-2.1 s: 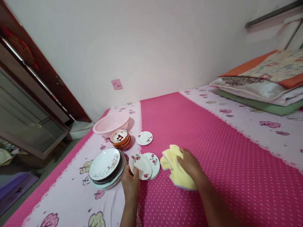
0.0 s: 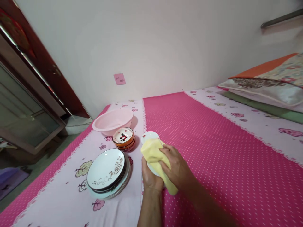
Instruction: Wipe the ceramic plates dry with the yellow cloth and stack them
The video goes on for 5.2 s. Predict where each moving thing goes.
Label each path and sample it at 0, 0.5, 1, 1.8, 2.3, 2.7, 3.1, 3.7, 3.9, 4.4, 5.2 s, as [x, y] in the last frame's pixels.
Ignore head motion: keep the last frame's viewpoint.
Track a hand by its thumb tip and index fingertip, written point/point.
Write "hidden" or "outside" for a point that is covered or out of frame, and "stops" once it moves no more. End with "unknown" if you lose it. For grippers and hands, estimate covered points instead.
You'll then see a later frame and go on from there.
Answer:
yellow cloth: [157, 161] [156, 165] [171, 158] [164, 165] [179, 166] [174, 174] [180, 168] [189, 180] [184, 176] [179, 176] [180, 170]
small white plate with red flowers: [156, 161] [160, 162] [165, 163] [164, 162] [164, 161] [154, 157] [160, 160] [170, 178] [164, 168] [163, 159] [165, 148]
right hand: [162, 161]/[158, 151] [162, 171]/[153, 163] [173, 152]/[168, 144] [161, 162]/[157, 156] [175, 150]/[173, 144] [167, 155]/[164, 152] [172, 154]/[170, 149] [172, 164]/[168, 155] [172, 157]/[168, 149] [170, 157]/[167, 150] [175, 148]/[171, 146]

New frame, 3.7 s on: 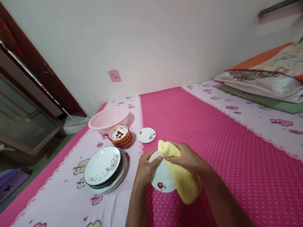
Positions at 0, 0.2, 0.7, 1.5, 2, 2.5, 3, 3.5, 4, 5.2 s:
yellow cloth: [181, 173] [176, 169] [172, 169] [173, 164] [188, 171] [176, 165] [183, 166] [188, 161] [182, 165] [180, 164]
small white plate with red flowers: [163, 172] [158, 163] [157, 154] [159, 144] [166, 156] [158, 146] [161, 142] [140, 145] [145, 141] [147, 134]
left hand: [165, 157]/[165, 153] [155, 150]/[153, 147] [144, 146]/[145, 148] [149, 147]/[150, 154] [155, 149]/[154, 154] [150, 148]/[150, 153] [154, 149]/[151, 151] [136, 150]/[132, 155] [138, 146]/[139, 146] [139, 135]/[137, 136]
right hand: [165, 158]/[162, 150] [164, 152]/[162, 144] [163, 152]/[161, 145] [168, 143]/[165, 142] [177, 150]/[172, 143] [168, 147]/[166, 145] [173, 148]/[170, 144] [179, 144]/[180, 141] [175, 149]/[175, 147] [175, 148]/[176, 146]

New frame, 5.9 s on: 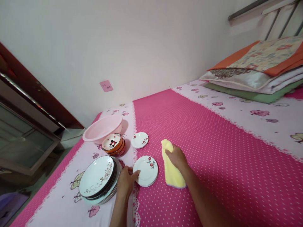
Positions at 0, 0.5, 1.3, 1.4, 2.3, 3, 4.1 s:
yellow cloth: [173, 165] [172, 165] [172, 161] [174, 160] [177, 159] [178, 163] [179, 157]
small white plate with red flowers: [145, 170] [144, 170] [138, 155] [139, 157] [136, 159] [135, 161] [133, 161]
left hand: [139, 169]/[133, 171] [136, 166]/[132, 169] [136, 158]/[137, 153] [135, 159]/[136, 154] [133, 160]/[134, 153] stops
right hand: [167, 150]/[168, 147] [167, 150]/[168, 148] [164, 145]/[164, 145] [170, 143]/[173, 140] [185, 140]/[184, 137] [171, 155]/[174, 154] [158, 159]/[160, 159]

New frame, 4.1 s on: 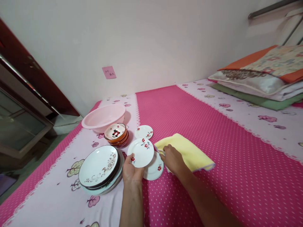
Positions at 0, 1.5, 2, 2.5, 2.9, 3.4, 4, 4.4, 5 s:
yellow cloth: [186, 153] hidden [200, 159] [205, 166] [201, 168] [198, 166] [173, 157] [166, 158] [170, 162]
small white plate with red flowers: [141, 153] [138, 153] [137, 153] [138, 153] [141, 153] [144, 151] [152, 151] [153, 152] [161, 155]
left hand: [135, 153]/[136, 147] [134, 153]/[133, 147] [133, 154]/[132, 147] [135, 154]/[133, 148] [136, 154]/[135, 148] [129, 149]/[135, 142] [138, 147]/[146, 140] [141, 147]/[151, 141] [150, 147]/[162, 141]

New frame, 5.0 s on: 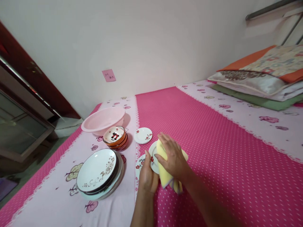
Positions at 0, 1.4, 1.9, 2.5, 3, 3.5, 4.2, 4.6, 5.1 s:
yellow cloth: [169, 165] [164, 161] [161, 166] [175, 156] [170, 173] [169, 168] [165, 167] [160, 162] [174, 159]
small white plate with red flowers: [160, 158] [155, 159] [149, 153] [164, 168] [162, 175] [151, 160] [147, 149] [148, 141] [156, 153]
left hand: [149, 150]/[160, 144] [144, 150]/[156, 143] [136, 150]/[149, 145] [166, 160]/[169, 159] [166, 166]/[168, 162] [149, 152]/[146, 146] [140, 149]/[140, 148] [148, 151]/[144, 154] [150, 156]/[147, 158]
right hand: [158, 153]/[158, 135] [155, 156]/[154, 140] [162, 173]/[151, 177] [174, 145]/[170, 134] [163, 172]/[160, 158] [161, 157]/[158, 149] [158, 153]/[156, 150] [158, 149]/[155, 146] [169, 145]/[165, 143]

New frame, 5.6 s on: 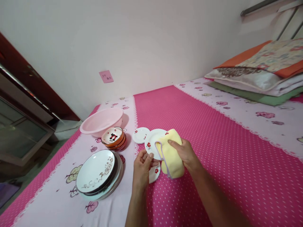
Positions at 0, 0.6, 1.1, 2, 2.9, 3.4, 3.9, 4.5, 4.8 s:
yellow cloth: [171, 154] [183, 153] [177, 161] [181, 160] stops
small white plate with red flowers: [157, 144] [143, 148] [139, 148] [140, 148] [140, 136] [139, 135] [140, 135] stops
left hand: [155, 153]/[152, 150] [141, 153]/[137, 158] [136, 154]/[132, 158] [136, 154]/[134, 157] [132, 139]/[132, 139] [132, 136]/[132, 137] unknown
right hand: [167, 140]/[167, 139] [178, 142]/[183, 139] [183, 134]/[185, 133] [176, 148]/[173, 141] [180, 147]/[174, 147] stops

